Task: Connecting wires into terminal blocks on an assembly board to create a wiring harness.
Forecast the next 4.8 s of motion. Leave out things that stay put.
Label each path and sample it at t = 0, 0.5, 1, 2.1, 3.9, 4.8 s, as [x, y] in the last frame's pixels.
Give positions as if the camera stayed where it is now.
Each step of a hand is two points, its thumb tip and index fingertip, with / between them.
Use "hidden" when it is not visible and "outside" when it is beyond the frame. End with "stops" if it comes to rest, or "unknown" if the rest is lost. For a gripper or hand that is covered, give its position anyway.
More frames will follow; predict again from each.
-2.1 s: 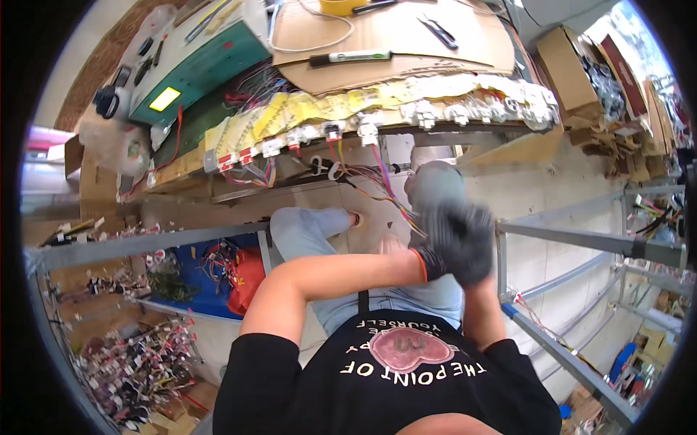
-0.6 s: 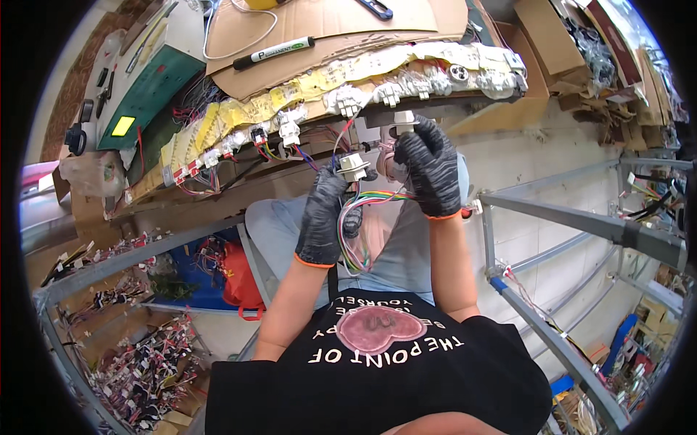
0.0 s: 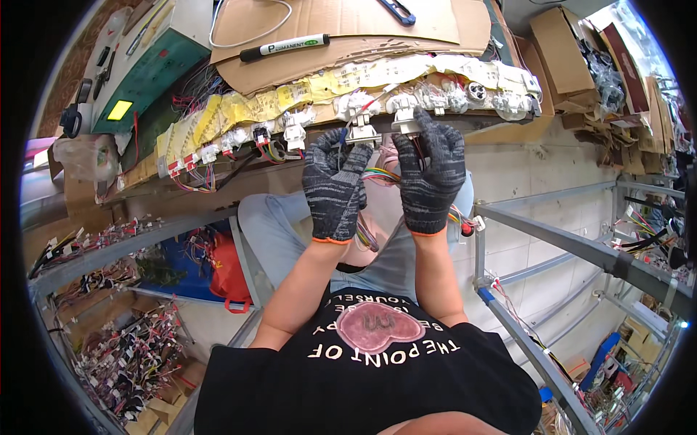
multicolored wire harness with white connectors: [377, 179] [377, 178] [342, 197] [323, 186] [347, 195] [364, 209]
left hand: [364, 145]/[348, 133] [361, 136]/[339, 122] [441, 244]/[426, 210] [425, 175]/[424, 162] [437, 197]/[444, 189] [487, 245]/[484, 243]
right hand: [402, 142]/[420, 115] [435, 204]/[421, 185] [411, 234]/[408, 222] [443, 150]/[447, 128] [521, 207]/[514, 198] [482, 261]/[451, 237]

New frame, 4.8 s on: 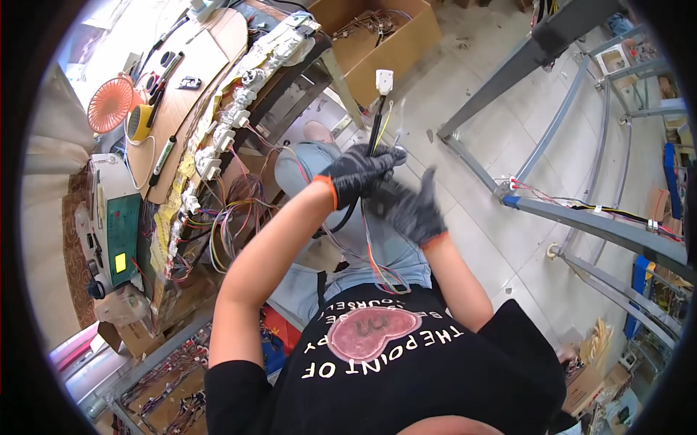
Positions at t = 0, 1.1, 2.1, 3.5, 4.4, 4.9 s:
multicolored wire harness with white connectors: [267, 215] [252, 209] [244, 201] [245, 201] [247, 208] [235, 214]
left hand: [397, 159]/[402, 160] [334, 168]/[335, 153] [327, 170]/[326, 154] [339, 160]/[340, 135] [328, 156]/[334, 149] [296, 137]/[304, 141]
right hand: [423, 175]/[376, 179] [342, 37]/[340, 49] [311, 68]/[306, 76] [297, 75]/[300, 76] [299, 68]/[302, 68] [271, 111]/[270, 113]

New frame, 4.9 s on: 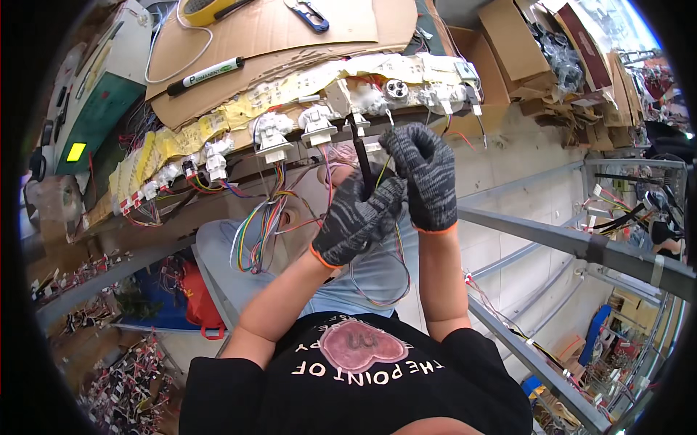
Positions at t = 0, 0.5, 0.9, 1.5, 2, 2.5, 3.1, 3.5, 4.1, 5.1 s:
multicolored wire harness with white connectors: [272, 215] [268, 212] [268, 216] [261, 236] [325, 197] [301, 207] [292, 212] [284, 197] [313, 187] [267, 209]
left hand: [396, 189]/[398, 196] [392, 193]/[396, 171] [403, 190]/[407, 172] [405, 201]/[407, 181] [197, 220]/[205, 211] [225, 211]/[221, 203] [201, 185]/[203, 192] [221, 203]/[204, 194] [212, 253]/[219, 253] [169, 198]/[176, 184]
right hand: [390, 142]/[385, 142] [421, 125]/[415, 115] [413, 109]/[417, 90] [411, 113]/[395, 78] [447, 100]/[430, 62] [459, 96]/[439, 56] [441, 91]/[433, 61] [446, 107]/[437, 72] [450, 89]/[453, 64] [223, 268]/[227, 267]

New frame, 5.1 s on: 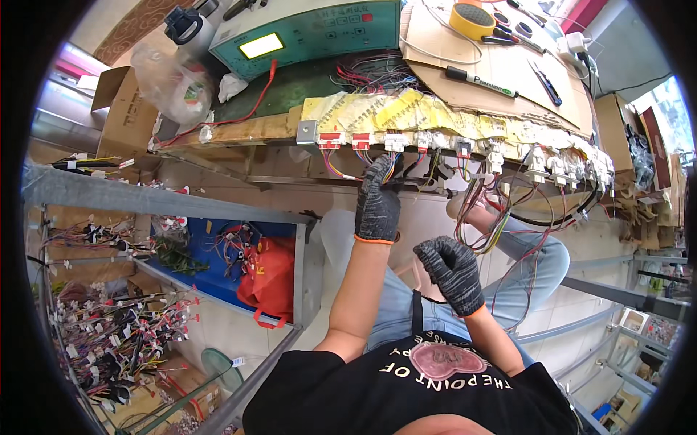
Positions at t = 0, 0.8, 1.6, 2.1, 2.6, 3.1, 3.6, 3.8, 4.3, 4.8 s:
multicolored wire harness with white connectors: [490, 215] [491, 219] [484, 215] [432, 190] [430, 186] [422, 181] [463, 237] [463, 236] [512, 205] [505, 208]
small black screwdriver: [499, 40] [499, 40] [531, 174] [457, 179] [458, 174] [451, 163] [450, 140] [451, 150] [430, 190] [424, 193]
left hand: [375, 163]/[385, 155] [372, 169]/[381, 157] [390, 188]/[385, 175] [404, 203]/[383, 180] [400, 196]/[389, 177] [397, 182]/[397, 173] [401, 175]/[394, 171] [400, 177]/[392, 170] [380, 176]/[388, 165] [386, 174]/[395, 167]
right hand: [423, 254]/[421, 255] [539, 89]/[535, 78] [533, 167]/[533, 158] [443, 176]/[444, 165] [438, 170]/[435, 155] [429, 161]/[429, 149] [421, 145]/[420, 141] [429, 146]/[428, 138] [420, 191]/[416, 177] [415, 192]/[406, 177]

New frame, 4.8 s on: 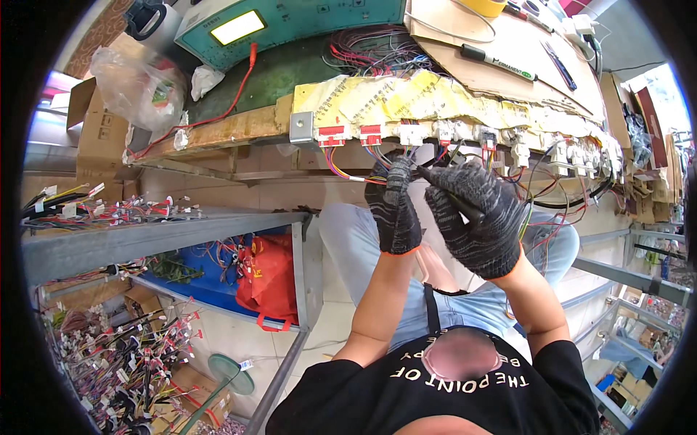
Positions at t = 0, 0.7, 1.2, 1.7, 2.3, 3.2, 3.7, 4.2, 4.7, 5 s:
small black screwdriver: [449, 192] [448, 201] [459, 206] [462, 209] [456, 208] [459, 212] [459, 212] [441, 202] [464, 214] [456, 207]
left hand: [396, 167]/[405, 158] [398, 160]/[401, 150] [398, 158]/[396, 143] [396, 159]/[397, 146] [397, 160]/[393, 145] [397, 159]/[396, 149] [395, 160]/[398, 152] [397, 161]/[404, 156] [399, 162]/[398, 156] [400, 158]/[403, 151]
right hand: [442, 193]/[432, 177] [441, 206]/[440, 187] [453, 209]/[452, 198] [456, 214]/[457, 201] [449, 215]/[451, 200] [449, 215]/[450, 202] [447, 217]/[447, 201] [430, 217]/[427, 188] [455, 212]/[457, 202] [447, 208]/[445, 192]

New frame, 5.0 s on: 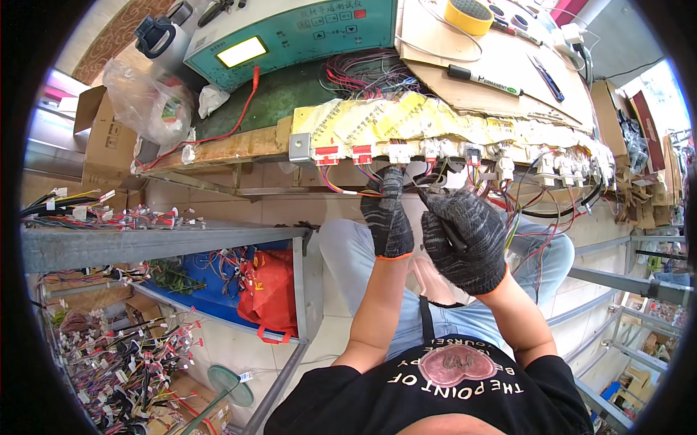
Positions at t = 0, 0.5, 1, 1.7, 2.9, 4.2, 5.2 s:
multicolored wire harness with white connectors: [514, 209] [518, 205] [506, 200] [487, 195] [494, 216] [494, 224] [509, 237]
small black screwdriver: [441, 219] [456, 225] [459, 220] [479, 232] [488, 56] stops
white permanent marker with black cap: [485, 80] [485, 80] [485, 80] [485, 80] [485, 80] [485, 80] [530, 165]
left hand: [394, 175]/[397, 168] [394, 174]/[399, 170] [410, 173]/[411, 170] [407, 167]/[398, 157] [401, 164]/[395, 151] [405, 167]/[385, 148] [467, 206]/[466, 188]
right hand: [434, 220]/[431, 205] [452, 226]/[450, 215] [454, 212]/[443, 201] [471, 230]/[471, 218] [518, 85]/[514, 59] [346, 151]/[334, 136] [508, 154]/[510, 149]

